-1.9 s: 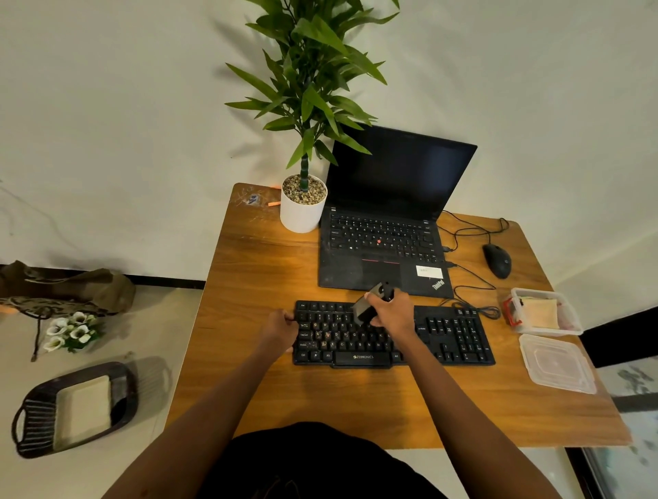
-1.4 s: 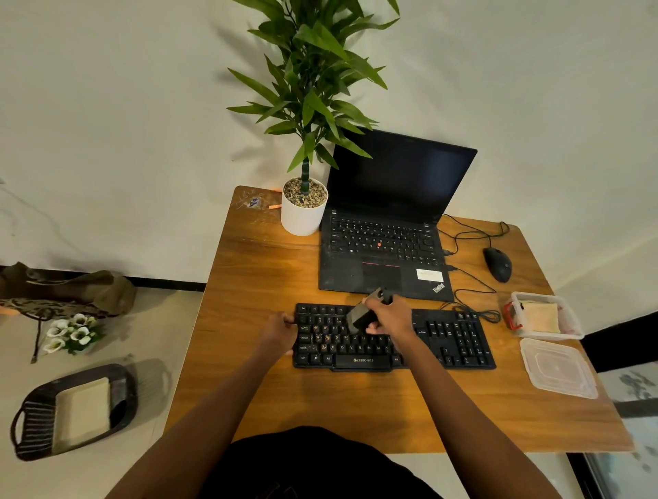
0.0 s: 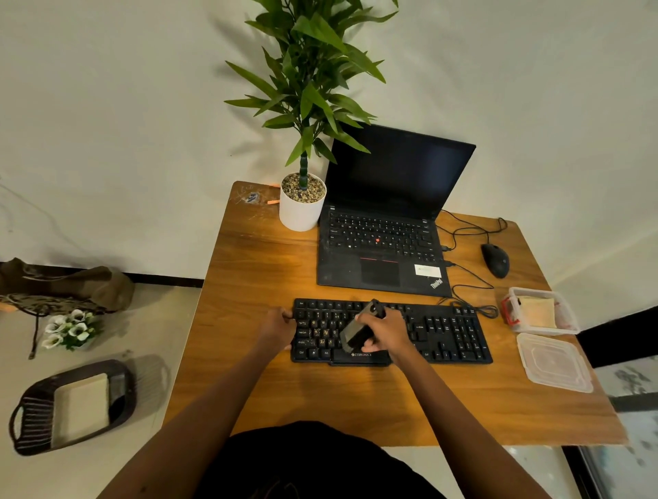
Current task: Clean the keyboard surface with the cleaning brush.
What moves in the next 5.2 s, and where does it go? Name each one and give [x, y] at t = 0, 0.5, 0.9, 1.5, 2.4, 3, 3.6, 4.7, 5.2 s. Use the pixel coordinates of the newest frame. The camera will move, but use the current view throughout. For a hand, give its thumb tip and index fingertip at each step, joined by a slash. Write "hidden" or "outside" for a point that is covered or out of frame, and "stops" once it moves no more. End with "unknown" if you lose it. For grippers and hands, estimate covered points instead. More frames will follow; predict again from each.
black and grey cleaning brush: [361, 327] [366, 319] [367, 324] [351, 320] [354, 313] [354, 332] [356, 335] [347, 338] [365, 304]
right hand: [359, 318]/[362, 320] [364, 311]/[368, 314] [366, 314]/[369, 317] [350, 312]/[354, 312] [350, 306]/[354, 310] [353, 322]/[360, 323] [355, 322]/[359, 325] [346, 328]/[349, 331] [364, 295]/[369, 299]

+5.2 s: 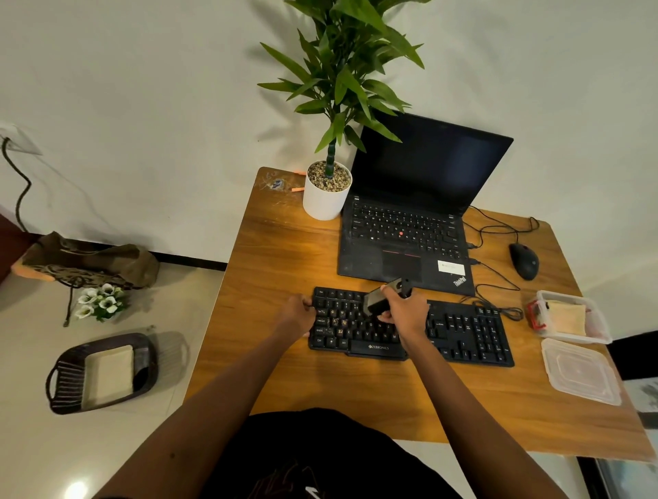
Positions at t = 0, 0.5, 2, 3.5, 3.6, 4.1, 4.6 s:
black and grey cleaning brush: [386, 297] [370, 300] [371, 304] [357, 323] [358, 326] [367, 308] [369, 302]
right hand: [385, 288]/[390, 293] [369, 291]/[374, 293] [367, 295]/[371, 297] [358, 311]/[362, 314] [355, 315]/[359, 318] [366, 301]/[369, 306] [368, 292]/[372, 295]

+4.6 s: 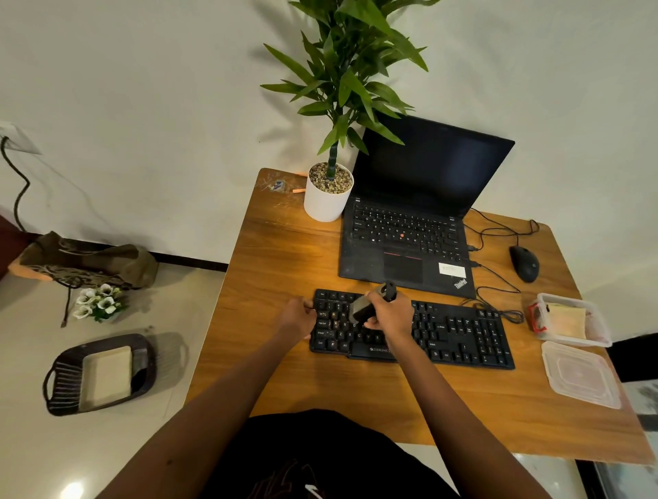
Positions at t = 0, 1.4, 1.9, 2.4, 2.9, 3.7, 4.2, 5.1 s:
black and grey cleaning brush: [371, 305] [361, 321] [354, 316] [365, 302] [356, 304] [361, 307] [365, 314] [333, 328]
left hand: [311, 312]/[315, 309] [311, 311]/[313, 309] [311, 310]/[314, 309] [310, 310]/[314, 308] [310, 311]/[312, 308] [311, 312]/[314, 308] [310, 311]/[312, 309] [310, 317]/[309, 321]
right hand: [370, 295]/[373, 298] [361, 307]/[365, 314] [351, 307]/[356, 308] [365, 296]/[368, 301] [355, 295]/[357, 300] [359, 296]/[361, 300] [363, 305]/[366, 307] [326, 320]/[331, 323]

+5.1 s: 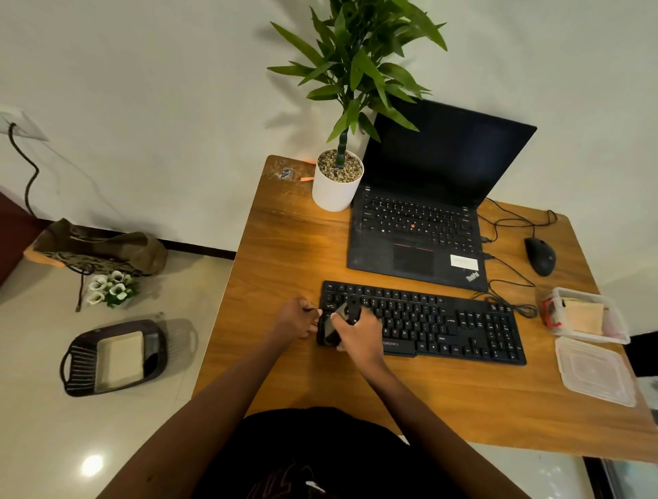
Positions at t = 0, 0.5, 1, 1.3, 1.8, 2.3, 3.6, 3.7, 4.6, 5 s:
black and grey cleaning brush: [341, 321] [340, 324] [351, 323] [360, 305] [356, 296] [353, 309] [344, 289] [340, 296] [339, 281] [353, 328]
right hand: [334, 314]/[338, 316] [334, 314]/[340, 317] [348, 315]/[353, 317] [351, 298]/[355, 303] [355, 286]/[358, 290] [351, 299]/[355, 305] [338, 283]/[344, 291] [335, 289]/[339, 296] [331, 275]/[340, 280] [348, 320]/[353, 318]

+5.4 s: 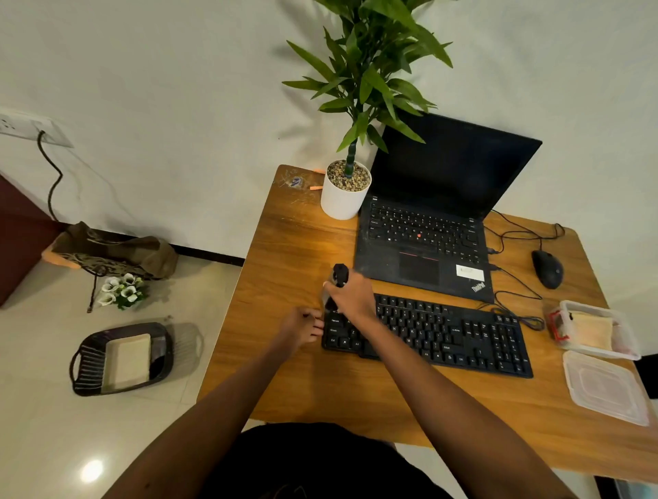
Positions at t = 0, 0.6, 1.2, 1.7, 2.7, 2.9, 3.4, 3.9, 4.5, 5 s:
black and grey cleaning brush: [335, 287] [364, 284] [359, 334] [349, 335] [491, 368] [506, 368] [545, 365] [548, 346] [405, 314] [420, 304]
left hand: [311, 318]/[319, 319] [320, 318]/[323, 318] [323, 319]/[324, 321] [324, 319]/[325, 322] [324, 315]/[321, 318] [323, 314]/[321, 314] [324, 313]/[319, 310] [322, 310]/[320, 311] stops
right hand: [326, 282]/[333, 290] [356, 278]/[362, 278] [350, 333]/[359, 330] [340, 334]/[350, 330] [483, 359]/[492, 365] [500, 360]/[506, 364] [539, 361]/[545, 366] [536, 342]/[546, 348] [398, 312]/[406, 317] [410, 301]/[416, 304]

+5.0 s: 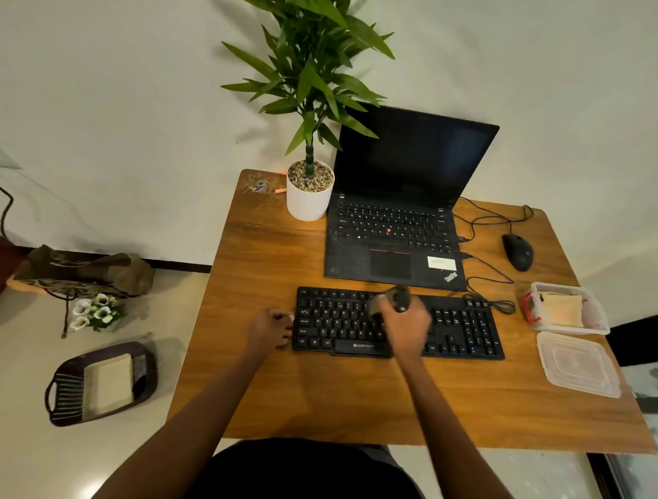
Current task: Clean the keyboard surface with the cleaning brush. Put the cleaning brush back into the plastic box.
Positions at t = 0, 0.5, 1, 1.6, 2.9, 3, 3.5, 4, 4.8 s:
black and grey cleaning brush: [389, 302] [316, 299] [439, 288] [301, 284] [399, 295] [420, 299] [535, 328] [594, 351] [602, 356]
left hand: [290, 315]/[293, 318] [282, 315]/[292, 320] [286, 316]/[291, 318] [287, 318]/[286, 316] [372, 281]/[371, 279] [395, 291]/[392, 285] [510, 318]/[503, 311] [554, 303]/[553, 294] [557, 291]/[554, 282]
right hand: [379, 300]/[385, 302] [307, 298]/[317, 301] [426, 286]/[438, 296] [293, 277]/[300, 281] [406, 289]/[404, 293] [428, 296]/[425, 298] [517, 340]/[518, 308] [577, 360]/[574, 334] [587, 310]/[583, 301]

